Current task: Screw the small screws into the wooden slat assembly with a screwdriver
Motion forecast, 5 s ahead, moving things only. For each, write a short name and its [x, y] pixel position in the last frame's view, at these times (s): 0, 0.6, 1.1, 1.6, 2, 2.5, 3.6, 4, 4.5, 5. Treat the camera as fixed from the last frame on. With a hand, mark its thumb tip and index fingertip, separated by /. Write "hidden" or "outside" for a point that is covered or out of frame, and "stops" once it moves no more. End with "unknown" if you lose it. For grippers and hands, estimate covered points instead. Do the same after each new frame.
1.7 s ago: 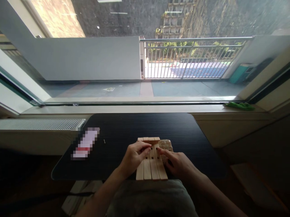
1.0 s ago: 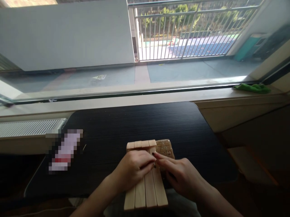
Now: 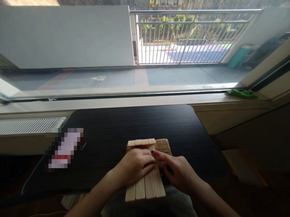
small black-handled screwdriver: [169, 169] [202, 161] [177, 151] [171, 151] hidden hidden [155, 158] [157, 152] [156, 155] [155, 156]
left hand: [156, 164]/[157, 167] [155, 165]/[155, 167] [156, 165]/[154, 169] [155, 164]/[154, 169] [156, 165]/[155, 168] [155, 163]/[154, 167] [157, 160]/[155, 159] [160, 155]/[160, 156] [158, 158]/[159, 160] [158, 159]/[157, 161]
right hand: [165, 166]/[152, 154] [202, 147]/[201, 168] [179, 135]/[174, 156] [171, 138]/[170, 156] [159, 144]/[160, 165] [156, 143]/[158, 165] [156, 140]/[152, 160] [157, 143]/[150, 142] [159, 154]/[148, 152] [157, 158]/[148, 153]

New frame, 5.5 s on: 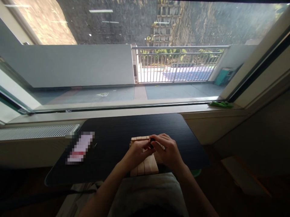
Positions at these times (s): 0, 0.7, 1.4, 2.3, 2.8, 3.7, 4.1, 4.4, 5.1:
right hand: [152, 141]/[147, 139] [157, 143]/[148, 133] [153, 144]/[147, 140] [153, 144]/[152, 140] [159, 141]/[150, 137] [155, 144]/[147, 139] stops

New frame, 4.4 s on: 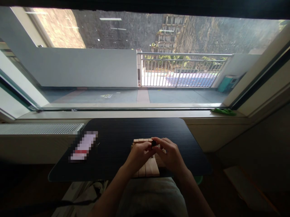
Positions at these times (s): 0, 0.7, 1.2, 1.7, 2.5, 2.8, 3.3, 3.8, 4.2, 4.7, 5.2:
left hand: [156, 148]/[152, 153] [155, 151]/[153, 155] [155, 151]/[150, 156] [153, 151]/[151, 155] [153, 151]/[152, 148] [154, 150]/[151, 153] [154, 151]/[153, 153] [154, 151]/[155, 154] [155, 151]/[158, 153] [156, 150]/[153, 150] [155, 149]/[154, 152]
right hand: [156, 146]/[150, 139] [156, 146]/[149, 141] [154, 147]/[148, 142] [153, 144]/[149, 140] [151, 145]/[150, 143] [151, 146]/[150, 144] [157, 146]/[149, 140] [155, 146]/[148, 140] [156, 147]/[152, 145] [155, 144]/[152, 145] [158, 147]/[152, 142]

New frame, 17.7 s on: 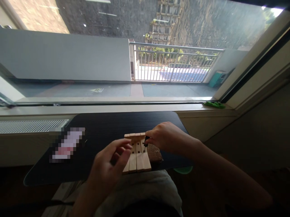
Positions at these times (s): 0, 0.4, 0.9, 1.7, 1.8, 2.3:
left hand: [125, 155]/[125, 148] [147, 147]/[146, 143] [146, 145]/[146, 149] [146, 146]/[147, 148] [146, 147]/[147, 148] [148, 145]/[149, 141]
right hand: [146, 142]/[152, 142] [145, 139]/[154, 141] [148, 141]/[147, 141] [150, 139]/[152, 144] [150, 139]/[152, 144] [150, 137]/[154, 142]

